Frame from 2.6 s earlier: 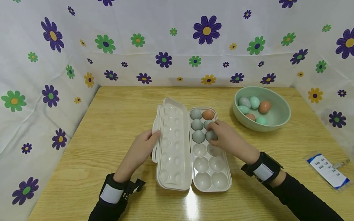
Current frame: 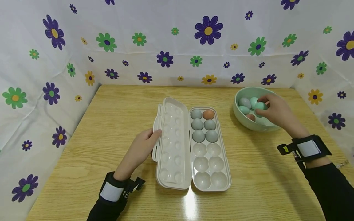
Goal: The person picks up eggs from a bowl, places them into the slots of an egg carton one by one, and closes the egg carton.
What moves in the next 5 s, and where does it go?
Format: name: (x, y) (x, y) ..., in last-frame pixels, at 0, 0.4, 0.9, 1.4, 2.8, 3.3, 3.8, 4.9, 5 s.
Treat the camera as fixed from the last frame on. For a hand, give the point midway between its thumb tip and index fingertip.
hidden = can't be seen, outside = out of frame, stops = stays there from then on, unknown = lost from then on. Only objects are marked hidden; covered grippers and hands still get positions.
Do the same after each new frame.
mint green egg: (259, 107) (238, 112) (205, 136) (200, 148) stops
brown egg: (251, 118) (251, 118) (251, 118) (251, 118) (251, 118) (251, 117) (251, 117) (244, 110) (241, 113)
right hand: (245, 107) (226, 112) (196, 135) (189, 146) (202, 125) (232, 112) (237, 116) (231, 111) (228, 114)

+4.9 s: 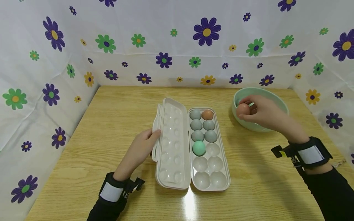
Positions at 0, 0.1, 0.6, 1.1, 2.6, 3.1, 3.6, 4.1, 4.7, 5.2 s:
brown egg: (243, 110) (239, 113) (224, 132) (212, 147) stops
mint green egg: (242, 111) (242, 111) (242, 111) (242, 111) (242, 111) (242, 111) (242, 111) (241, 109) (243, 105) (219, 132)
right hand: (230, 111) (226, 114) (214, 131) (203, 146) (203, 146) (214, 121) (231, 105) (232, 109) (231, 107) (208, 133)

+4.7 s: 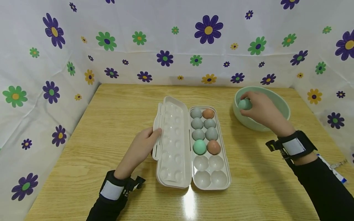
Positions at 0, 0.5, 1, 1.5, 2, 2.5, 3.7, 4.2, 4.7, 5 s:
mint green egg: (245, 104) (220, 131) (200, 158) (200, 161) stops
grey egg: (244, 103) (244, 103) (244, 103) (244, 103) (244, 103) (244, 103) (244, 103) (243, 106) (248, 104) (238, 117)
right hand: (232, 106) (209, 132) (190, 157) (191, 159) (191, 159) (190, 160) (233, 102) (233, 106) (236, 107) (228, 116)

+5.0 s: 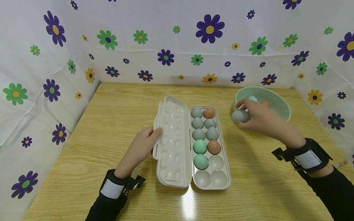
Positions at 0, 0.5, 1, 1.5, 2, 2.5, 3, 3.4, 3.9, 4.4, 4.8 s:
grey egg: (240, 117) (217, 160) stops
right hand: (228, 116) (209, 156) (209, 158) (209, 159) (208, 159) (206, 149) (232, 103) (241, 98) (241, 101) (240, 104) (238, 104)

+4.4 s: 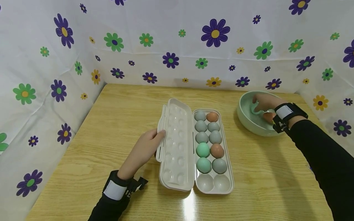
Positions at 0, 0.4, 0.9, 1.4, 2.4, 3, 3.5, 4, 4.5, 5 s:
mint green egg: (256, 108) (254, 107) (247, 107) (218, 153) (205, 182) stops
brown egg: (269, 117) (269, 117) (269, 117) (269, 117) (269, 117) (269, 117) (269, 117) (269, 117) (269, 117) (257, 120)
right hand: (244, 107) (242, 108) (233, 109) (206, 153) (195, 181) (196, 181) (196, 178) (221, 119) (237, 103) (239, 115)

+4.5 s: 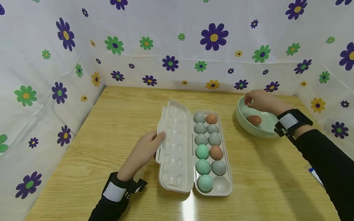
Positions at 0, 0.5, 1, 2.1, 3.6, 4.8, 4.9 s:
white plastic egg carton: (194, 149) (194, 149) (194, 149) (194, 149) (195, 148) (201, 148) (205, 147)
brown egg: (254, 120) (255, 121) (254, 118) (254, 111) (222, 185) stops
left hand: (162, 132) (162, 133) (162, 132) (162, 132) (163, 132) (167, 126) (174, 125)
right hand: (236, 105) (238, 117) (242, 116) (241, 114) (215, 180) (223, 149) (221, 148)

